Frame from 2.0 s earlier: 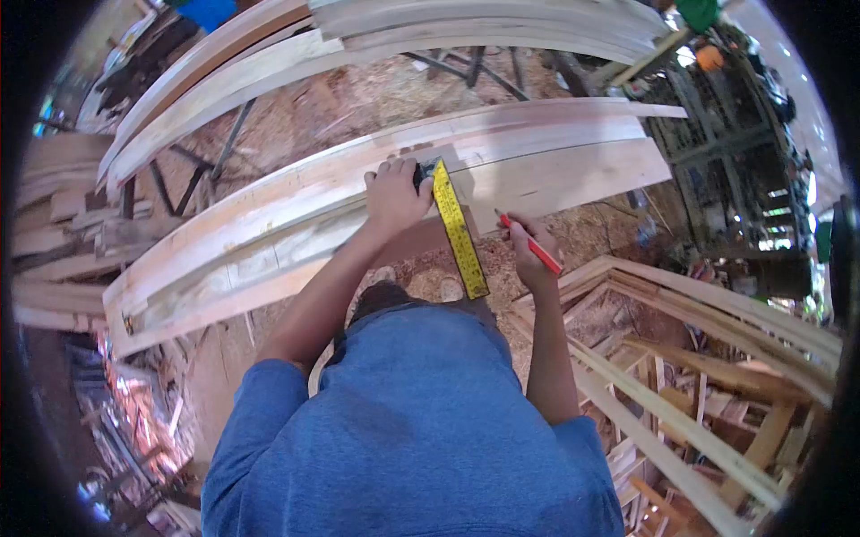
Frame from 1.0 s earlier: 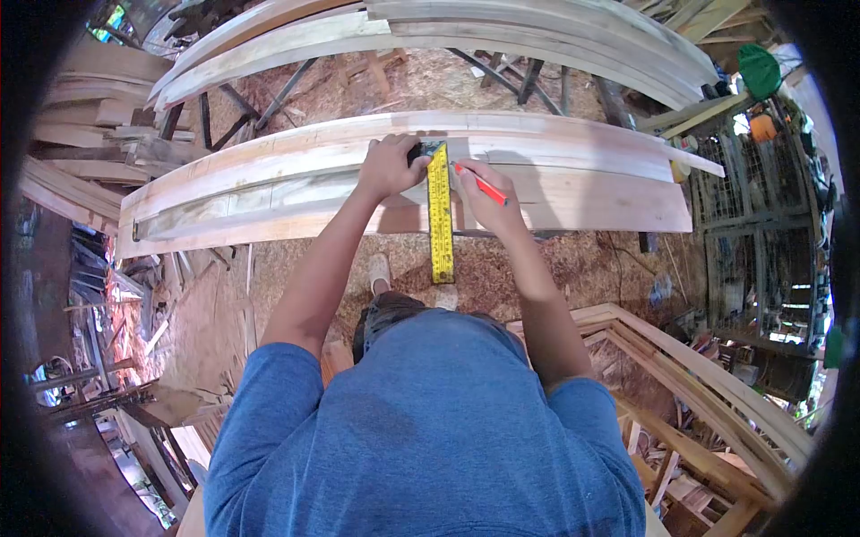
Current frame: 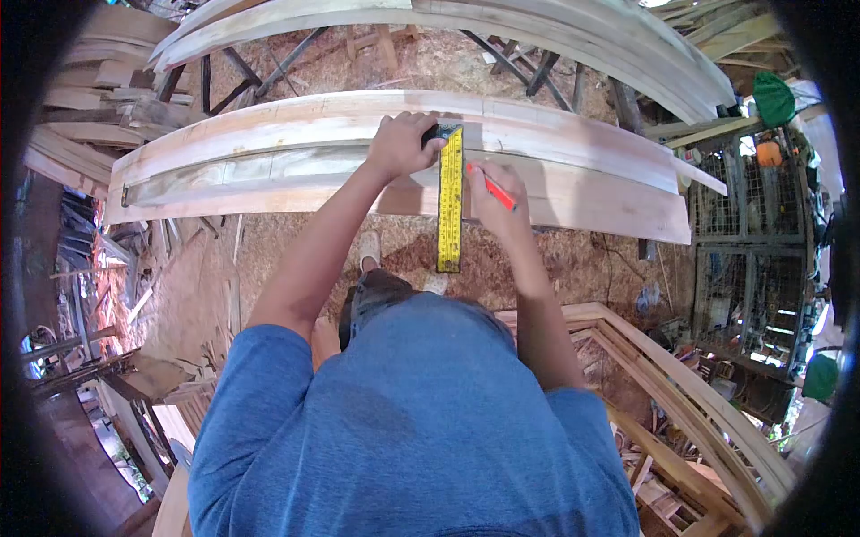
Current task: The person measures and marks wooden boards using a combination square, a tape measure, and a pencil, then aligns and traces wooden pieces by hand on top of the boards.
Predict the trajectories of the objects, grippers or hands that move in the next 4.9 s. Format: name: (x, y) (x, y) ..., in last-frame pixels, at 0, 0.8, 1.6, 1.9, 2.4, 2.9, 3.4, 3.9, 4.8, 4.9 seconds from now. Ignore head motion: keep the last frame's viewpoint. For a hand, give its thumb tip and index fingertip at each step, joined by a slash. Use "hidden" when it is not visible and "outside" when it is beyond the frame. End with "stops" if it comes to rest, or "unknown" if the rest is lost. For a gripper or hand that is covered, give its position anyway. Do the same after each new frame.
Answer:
yellow try square with black handle: (450, 191) (452, 190) (452, 191) (451, 191) (447, 185) (447, 185) (527, 189) (584, 205) (593, 206) (593, 206)
red carpenter's pencil: (493, 188) (496, 201) (492, 193) (499, 184) (558, 270) (615, 244) (546, 252) (587, 257) (543, 211) (510, 202)
left hand: (441, 143)/(431, 124) (442, 144)/(431, 124) (440, 143)/(430, 126) (440, 144)/(431, 125) (426, 111)/(412, 128) (426, 112)/(414, 126) (492, 122)/(468, 142) (540, 240)/(528, 203) (398, 218)/(388, 236) (383, 210)/(375, 230)
right hand: (477, 173)/(473, 168) (480, 182)/(479, 173) (474, 171)/(471, 166) (475, 178)/(473, 176) (545, 248)/(533, 257) (611, 217)/(597, 222) (552, 222)/(556, 212) (585, 240)/(583, 239) (534, 178)/(524, 180) (496, 168)/(490, 172)

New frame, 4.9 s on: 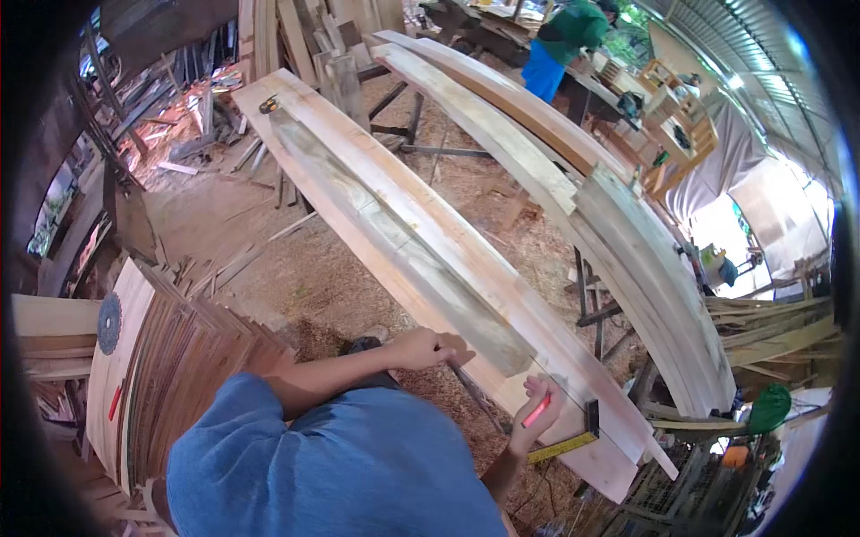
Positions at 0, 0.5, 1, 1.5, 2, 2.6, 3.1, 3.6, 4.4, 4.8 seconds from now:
red carpenter's pencil: (536, 409) (497, 344) (447, 284) (437, 266) (443, 268) (480, 263) stops
gray-streaked wooden beam with pencil lines: (398, 246) (394, 230) (375, 212) (370, 203) (379, 200) (410, 197) (413, 198) (415, 204) (416, 203) (409, 197)
left hand: (454, 351)/(433, 356) (394, 221)/(390, 213) (341, 204)/(356, 177) (331, 194)/(341, 169) (334, 188)/(338, 160) (381, 190)/(382, 163) stops
right hand: (546, 384)/(539, 382) (504, 321)/(509, 323) (446, 268)/(454, 266) (413, 269)/(437, 253) (421, 275)/(440, 261) (462, 270)/(478, 254) (457, 273)/(478, 251) (457, 271)/(478, 251) (458, 269)/(479, 248) (447, 264)/(478, 251)

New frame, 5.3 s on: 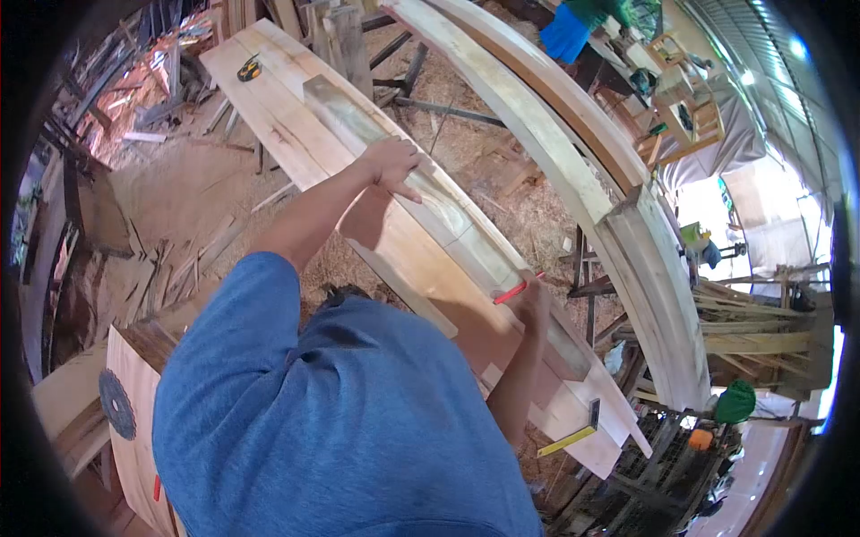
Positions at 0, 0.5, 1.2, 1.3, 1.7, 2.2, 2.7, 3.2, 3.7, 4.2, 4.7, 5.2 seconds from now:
red carpenter's pencil: (517, 289) (517, 290) (515, 286) (517, 290) (513, 295) (513, 296) (514, 295) (514, 296) (520, 273) (487, 243) (486, 236) (473, 202)
gray-streaked wooden beam with pencil lines: (450, 230) (451, 225) (449, 225) (447, 230) (444, 233) (445, 231) (445, 231) (442, 235) (439, 229) (401, 223) (404, 234) (430, 251)
pale wooden beam with dark end: (348, 51) (348, 51) (348, 51) (348, 51) (348, 51) (348, 51) (348, 51) (348, 51) (348, 51) (351, 55) (347, 54) (396, 84)
left hand: (416, 202)/(413, 163) (416, 203)/(410, 165) (414, 204)/(412, 163) (414, 207)/(409, 165) (413, 209)/(409, 166) (411, 210)/(403, 169) (411, 212)/(401, 172) (410, 210)/(402, 169) (413, 206)/(415, 166) (358, 48)/(351, 49) (347, 31)/(332, 29) (405, 75)/(386, 62)
right hand: (491, 297)/(516, 277) (495, 301)/(519, 274) (495, 303)/(517, 283) (494, 305)/(519, 282) (490, 305)/(514, 285) (489, 300)/(516, 286) (489, 300)/(517, 286) (487, 300)/(517, 283) (514, 255)/(524, 259) (481, 230)/(491, 238) (482, 224)/(492, 232) (482, 186)/(481, 186)

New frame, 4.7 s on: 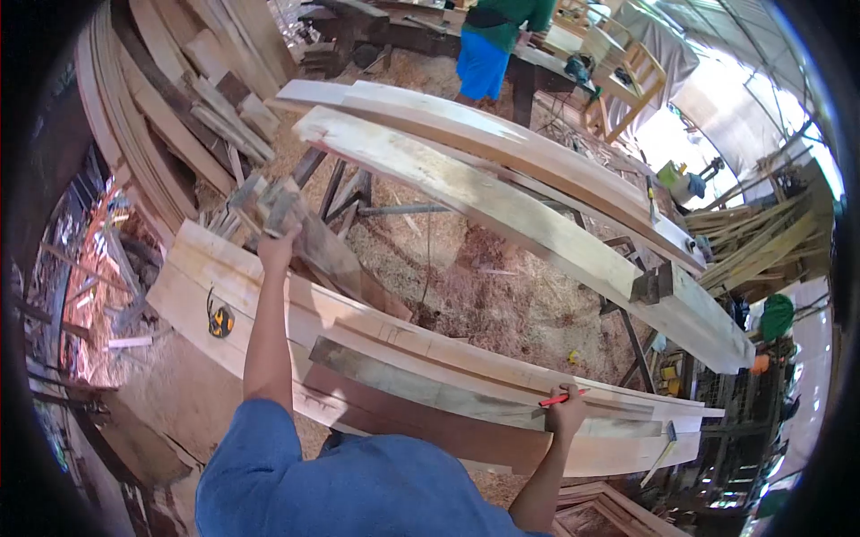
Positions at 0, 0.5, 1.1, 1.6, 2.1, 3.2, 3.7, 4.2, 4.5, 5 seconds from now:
red carpenter's pencil: (560, 399) (549, 395) (482, 307) (461, 294) (447, 300) (433, 301) (439, 290) (451, 303) (468, 282) (464, 274)
gray-streaked wooden beam with pencil lines: (470, 400) (508, 410) stops
pale wooden beam with dark end: (306, 235) (398, 279) (465, 301) (453, 292) (443, 295) (426, 292) (420, 259) (440, 292) (431, 302) (436, 306)
left hand: (300, 226)/(277, 224) (421, 295)/(385, 279) (456, 341)/(454, 317) (421, 336)/(416, 333) (409, 333)/(418, 335) (419, 340)/(414, 318) (410, 326)/(410, 317) (446, 334)/(442, 313) (439, 329)/(417, 303) (444, 337)/(418, 301)
right hand: (554, 391)/(562, 389) (550, 376)/(548, 373) (462, 313)/(503, 306) (444, 300)/(479, 292) (432, 307)/(467, 296) (410, 314)/(446, 295) (421, 305)/(465, 280) (431, 308)/(484, 280) (449, 275)/(460, 267) (455, 264)/(438, 267)

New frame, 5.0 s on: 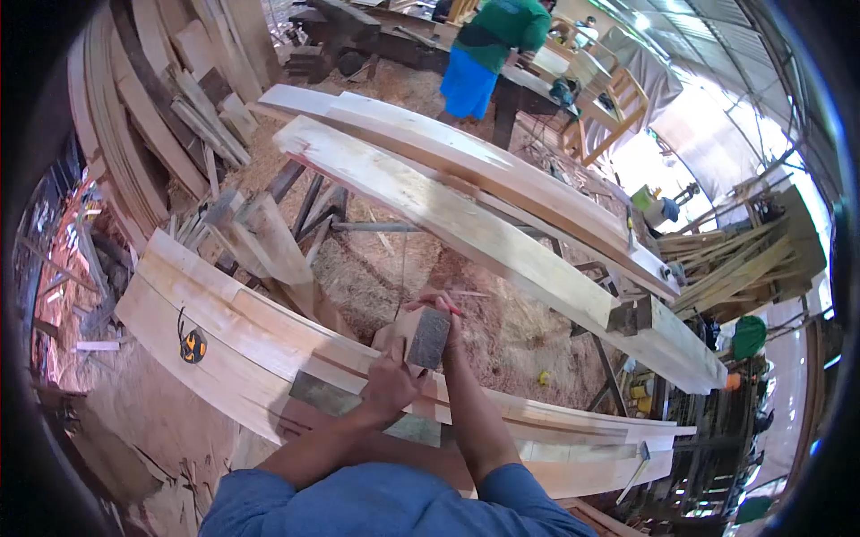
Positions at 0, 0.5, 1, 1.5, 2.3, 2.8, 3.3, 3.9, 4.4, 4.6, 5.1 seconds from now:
red carpenter's pencil: (449, 309) (457, 306) (708, 327) outside (620, 516) (618, 498) (614, 477) (615, 453) (615, 449) (613, 446) (615, 454)
pale wooden beam with dark end: (417, 338) (420, 339) (606, 394) (551, 467) (475, 483) (455, 475) (537, 485) (541, 467) (565, 483) (566, 475) (575, 480)
left hand: (428, 373)/(402, 336) (433, 372)/(406, 338) (428, 345)/(457, 359) (515, 388)/(536, 383) (430, 504)/(430, 472) (393, 474)/(395, 462) (396, 458)/(401, 454) (438, 440)/(428, 447) (577, 489)/(553, 488) (573, 478)/(554, 475) (568, 496)/(561, 487)
right hand: (440, 299)/(422, 300) (440, 300)/(423, 305) (722, 367)/(714, 351) outside (627, 499)/(623, 494) (617, 479)/(614, 477) (615, 476)/(616, 473) (616, 458)/(611, 458) (615, 454)/(610, 454) (614, 453)/(608, 452) (621, 461)/(611, 460)

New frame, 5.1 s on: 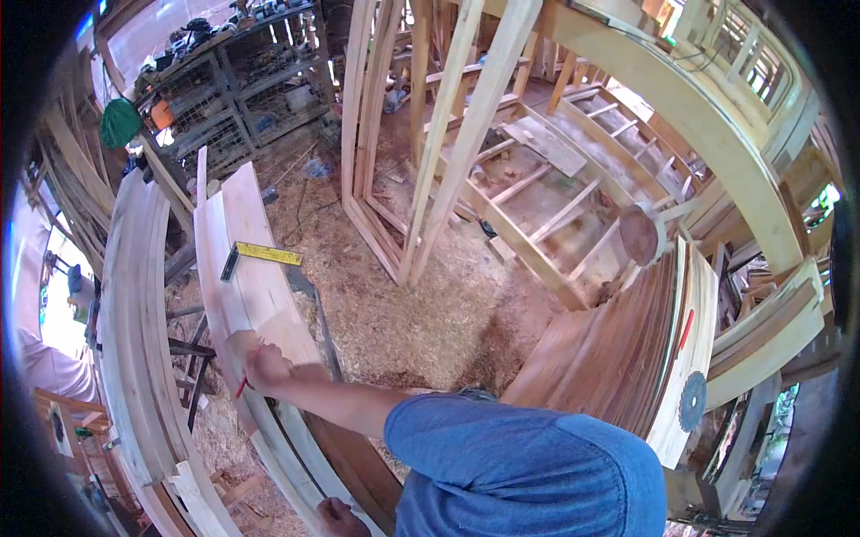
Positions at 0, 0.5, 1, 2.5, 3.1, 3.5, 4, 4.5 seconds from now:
red carpenter's pencil: (249, 373) (249, 369) (258, 369) (255, 350) (262, 329) hidden hidden hidden
pale wooden beam with dark end: (312, 454) (313, 457) (339, 494) outside outside outside (401, 536) outside
left hand: (337, 503)/(335, 503) (346, 492)/(350, 499) (340, 503)/(345, 507) outside outside outside outside outside
right hand: (249, 356)/(258, 363) (250, 368)/(259, 366) (261, 367)/(264, 363) (254, 359)/(254, 350) (259, 339)/(263, 336) (262, 339)/(263, 335) (260, 344)/(262, 340) (275, 326)/(278, 327)

